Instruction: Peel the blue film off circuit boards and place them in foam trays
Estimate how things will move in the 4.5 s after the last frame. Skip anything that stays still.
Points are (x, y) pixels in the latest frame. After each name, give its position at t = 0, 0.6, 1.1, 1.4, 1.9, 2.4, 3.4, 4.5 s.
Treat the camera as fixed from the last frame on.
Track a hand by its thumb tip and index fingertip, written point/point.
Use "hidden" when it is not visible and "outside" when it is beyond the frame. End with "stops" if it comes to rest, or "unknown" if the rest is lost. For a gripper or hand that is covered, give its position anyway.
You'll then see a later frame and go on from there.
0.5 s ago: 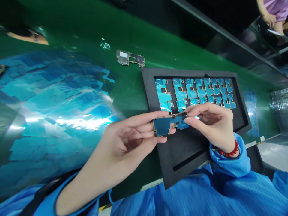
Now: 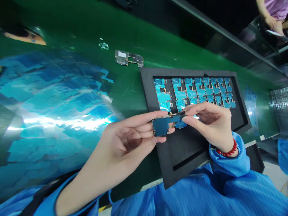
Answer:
circuit board with blue film: (169, 124) (167, 123) (168, 122) (168, 123) (171, 121) (195, 143) (177, 156) (177, 150)
circuit board with blue film: hidden (162, 2) (162, 2) (162, 2) (162, 2) (162, 2) (162, 2) (199, 131)
left hand: (167, 134)/(169, 113) (171, 128)/(165, 114) stops
right hand: (183, 119)/(186, 117) (181, 119)/(186, 118) (182, 117)/(185, 123) (182, 118)/(185, 123) (186, 114)/(188, 111) (203, 137)/(198, 128) (180, 158)/(173, 139) (197, 142)/(190, 119)

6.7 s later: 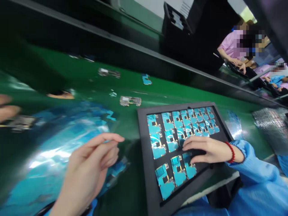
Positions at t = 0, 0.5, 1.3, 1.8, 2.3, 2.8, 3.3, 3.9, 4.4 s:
circuit board with blue film: (147, 79) (150, 79) (197, 159) stops
silver shielded circuit board: (109, 73) (109, 73) (109, 73) (119, 72) hidden outside outside outside outside
left hand: (120, 141)/(120, 140) (118, 140)/(120, 141) (119, 136)/(118, 136) (109, 141)/(116, 141) (67, 118)/(78, 110) outside outside outside outside
right hand: (190, 160)/(182, 150) (152, 87)/(148, 71) (200, 157)/(196, 147) (130, 78)/(134, 78) (83, 124)/(106, 107) (83, 144)/(69, 114) (83, 125)/(85, 126) (116, 110)/(118, 110) (125, 109)/(103, 92)

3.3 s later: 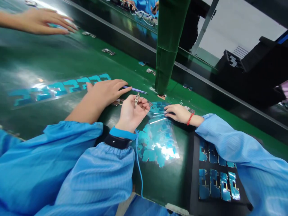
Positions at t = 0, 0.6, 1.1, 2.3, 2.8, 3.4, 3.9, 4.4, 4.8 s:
silver shielded circuit board: (137, 100) (149, 104) (146, 102) (153, 106) (153, 107) (202, 136) (203, 148) (202, 153) (201, 154)
blue film piece: hidden hidden hidden hidden (152, 139) (218, 147) (195, 156) (194, 158) (194, 158)
left hand: (139, 96)/(137, 98) (151, 98)/(150, 101) (148, 96)/(148, 100) (156, 104)/(155, 105) (156, 104)/(156, 106) (204, 136)/(198, 132) (204, 152)/(204, 141) (204, 155)/(204, 143) (203, 154)/(205, 143)
right hand: (165, 116)/(164, 116) (184, 114)/(185, 114) (186, 114)/(181, 101) (159, 128)/(161, 125) (168, 135)/(163, 135) (247, 157)/(242, 156) (219, 150)/(219, 148) (217, 149)/(218, 152) (215, 150)/(218, 152)

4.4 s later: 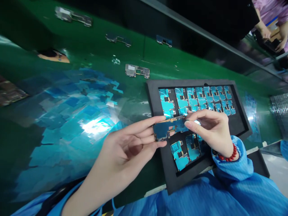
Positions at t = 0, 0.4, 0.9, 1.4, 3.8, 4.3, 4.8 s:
silver shielded circuit board: (170, 128) (170, 129) (170, 129) (169, 129) (217, 134) stops
blue film piece: (170, 129) (169, 130) (169, 129) (169, 130) (217, 134) stops
circuit board with blue film: (164, 41) (164, 41) (164, 41) (164, 41) (164, 41) (183, 44) (200, 48)
right hand: (184, 123)/(188, 125) (183, 124)/(187, 125) (182, 123)/(186, 124) (182, 123)/(185, 124) (221, 129)/(217, 126) (191, 55)/(198, 56) (196, 52)/(197, 51)

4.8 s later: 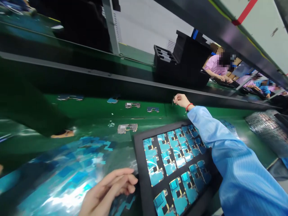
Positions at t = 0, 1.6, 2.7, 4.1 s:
circuit board with blue film: (174, 101) (173, 115) (213, 166) (213, 166)
right hand: (174, 102)/(174, 101) (176, 115)/(177, 116) (211, 153)/(212, 155) (170, 110)/(177, 108)

